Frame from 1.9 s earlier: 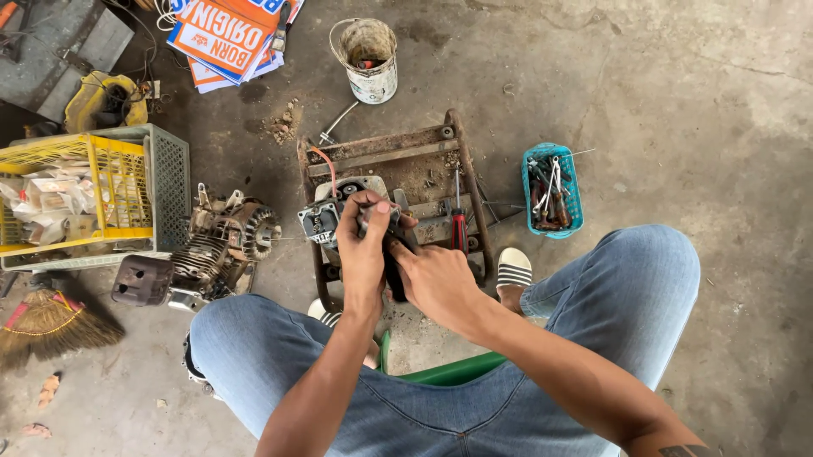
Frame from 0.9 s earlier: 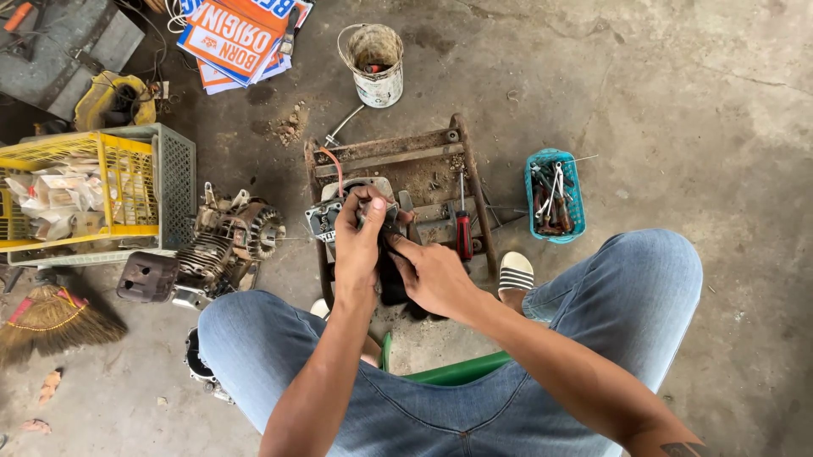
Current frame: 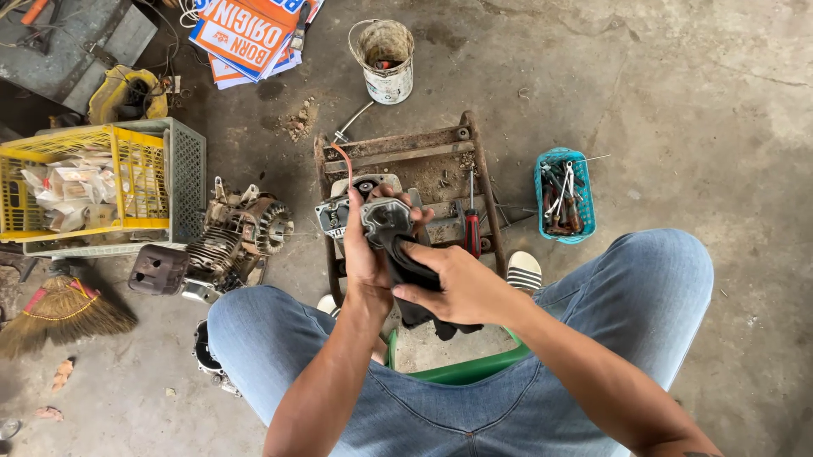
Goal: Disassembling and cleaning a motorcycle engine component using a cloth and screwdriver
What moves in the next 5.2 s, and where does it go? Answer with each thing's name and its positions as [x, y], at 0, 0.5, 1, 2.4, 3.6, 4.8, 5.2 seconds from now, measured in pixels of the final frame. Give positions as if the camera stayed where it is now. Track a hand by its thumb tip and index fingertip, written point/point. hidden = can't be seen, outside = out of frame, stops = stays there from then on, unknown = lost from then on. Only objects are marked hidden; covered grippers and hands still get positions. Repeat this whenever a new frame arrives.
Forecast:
grey metal carburetor float bowl: [385, 220] [394, 226] [390, 231] [402, 230] [382, 211] [409, 219] [408, 222]
black cloth: [420, 284] [424, 315] [407, 299] [408, 249] [436, 291] [414, 279] [408, 244]
left hand: [343, 191]/[386, 194] [367, 205]/[390, 205] [363, 206]/[385, 212] [378, 200]/[402, 209] [336, 196]/[368, 194] [389, 200]/[406, 204] [391, 202]/[396, 213]
right hand: [398, 290]/[388, 259] [398, 294]/[383, 260] [394, 281]/[380, 269] [417, 265]/[402, 243] [423, 250]/[404, 242] [405, 254]/[402, 254] [417, 263]/[404, 242]

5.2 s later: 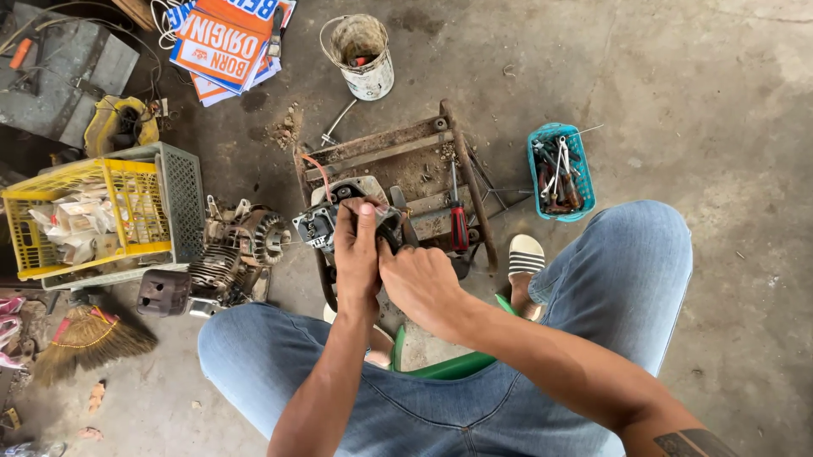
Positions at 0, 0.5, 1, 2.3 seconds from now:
grey metal carburetor float bowl: [382, 223] [337, 217] [344, 225] [303, 219]
black cloth: [391, 244] [425, 300] [419, 285] [442, 301]
left hand: [361, 206]/[370, 216] [277, 211]/[329, 202] [294, 211]/[329, 203] [256, 219]/[295, 196]
right hand: [402, 262]/[387, 242] [392, 267]/[425, 288] [405, 262]/[391, 271] [412, 271]/[429, 291]

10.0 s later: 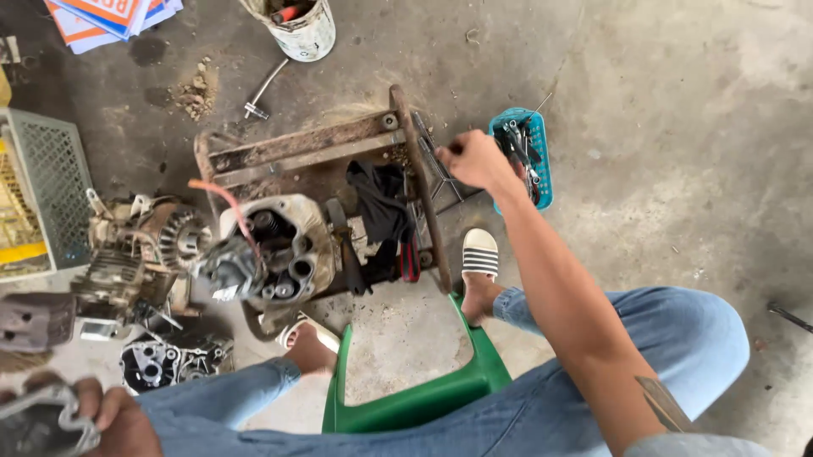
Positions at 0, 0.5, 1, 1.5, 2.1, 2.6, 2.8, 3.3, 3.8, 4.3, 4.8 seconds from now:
grey metal carburetor float bowl: [44, 423] [71, 348] [58, 326] [79, 321] [66, 352] [95, 320] [96, 312] [75, 284] [154, 231] [132, 316] [168, 335]
red and black handled screwdriver: [408, 251] [416, 219] [547, 131] [441, 216] [419, 241] stops
knife with black and yellow handle: [346, 249] [346, 249] [346, 249] [346, 249] [353, 222] [360, 200] [357, 200] [355, 192] [280, 288] [214, 380] [214, 380]
left hand: [48, 440]/[17, 388] outside/[41, 318] outside/[28, 292] [15, 341]/[53, 291] [2, 374]/[48, 316] [32, 337]/[76, 284] [37, 329]/[76, 275] [42, 308]/[84, 242] [38, 241]/[89, 205] [66, 326]/[110, 281] [103, 347]/[164, 302]
right hand: [446, 153]/[458, 159] [421, 197]/[444, 209] [560, 73]/[558, 78] [437, 174]/[460, 174] [373, 219]/[392, 205] [357, 213]/[373, 209] [350, 210]/[358, 211] [352, 216]/[362, 208] [351, 258]/[321, 218] [326, 350]/[283, 340] [320, 364]/[283, 348]

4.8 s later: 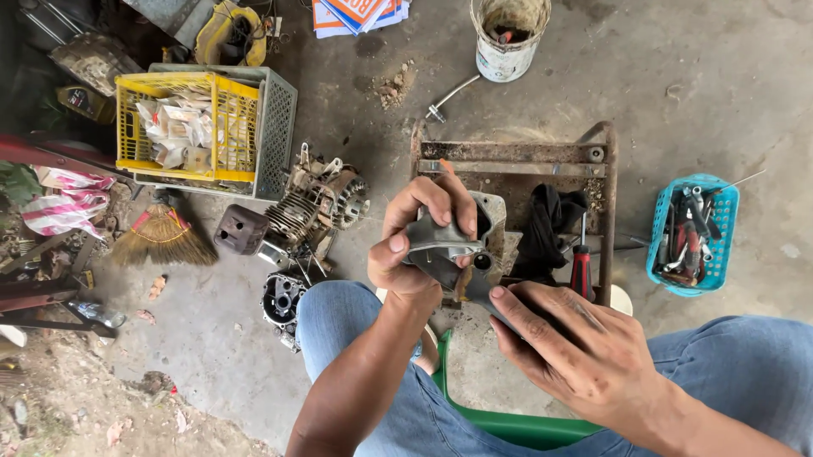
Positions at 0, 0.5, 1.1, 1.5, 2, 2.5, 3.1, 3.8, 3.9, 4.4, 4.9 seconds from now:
grey metal carburetor float bowl: [440, 246] [445, 251] [444, 256] [445, 253] [434, 225] [449, 213] [483, 216] [457, 201] [448, 205] [484, 228] [479, 247]
knife with black and yellow handle: [483, 288] [493, 301] [494, 311] [498, 308] [499, 286] [565, 257] [600, 235] [578, 304] [553, 325] [512, 359] [515, 384]
left hand: [403, 237]/[440, 222] [410, 253]/[445, 232] [411, 266]/[443, 240] [409, 262]/[439, 237] [387, 223]/[427, 189] [450, 244]/[436, 172] [496, 254]/[485, 181] [415, 201]/[465, 149] [393, 193]/[461, 153] [451, 207]/[498, 181] [403, 219]/[514, 215]
right hand: [505, 321]/[500, 293] [509, 344]/[508, 305] [506, 350]/[509, 309] [509, 349]/[511, 306] [510, 331]/[514, 292] [583, 296]/[593, 259] [593, 273]/[594, 233] [579, 289]/[593, 253] [568, 295]/[581, 261] [547, 293]/[546, 269] [553, 306]/[552, 278]

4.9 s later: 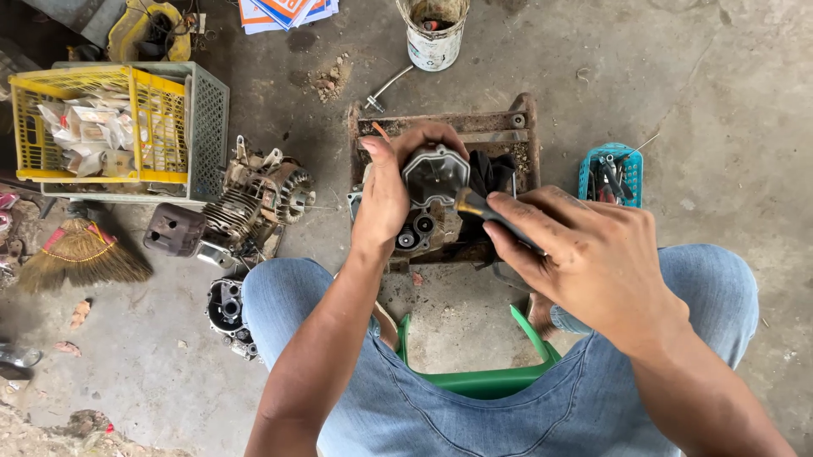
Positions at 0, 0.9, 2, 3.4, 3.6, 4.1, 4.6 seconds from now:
grey metal carburetor float bowl: [434, 176] [404, 154] [428, 151] [404, 136] [397, 133] [390, 131] [388, 150]
black cloth: [493, 175] [493, 175] [493, 175] [493, 175] [493, 175] [468, 192] [473, 204]
knife with black and yellow handle: [478, 206] [468, 232] [461, 173] [513, 135] [515, 136] [521, 140] [521, 140]
left hand: [367, 146]/[461, 153] [333, 137]/[405, 121] [405, 135]/[430, 116] [371, 119]/[397, 104] [361, 116]/[390, 101] [345, 114]/[377, 100] [327, 121]/[372, 108]
right hand: [501, 223]/[498, 198] [483, 248]/[471, 218] [481, 198]/[475, 169] [507, 154]/[523, 145] [507, 149]/[526, 145] [489, 186]/[494, 188] [496, 172]/[522, 190]

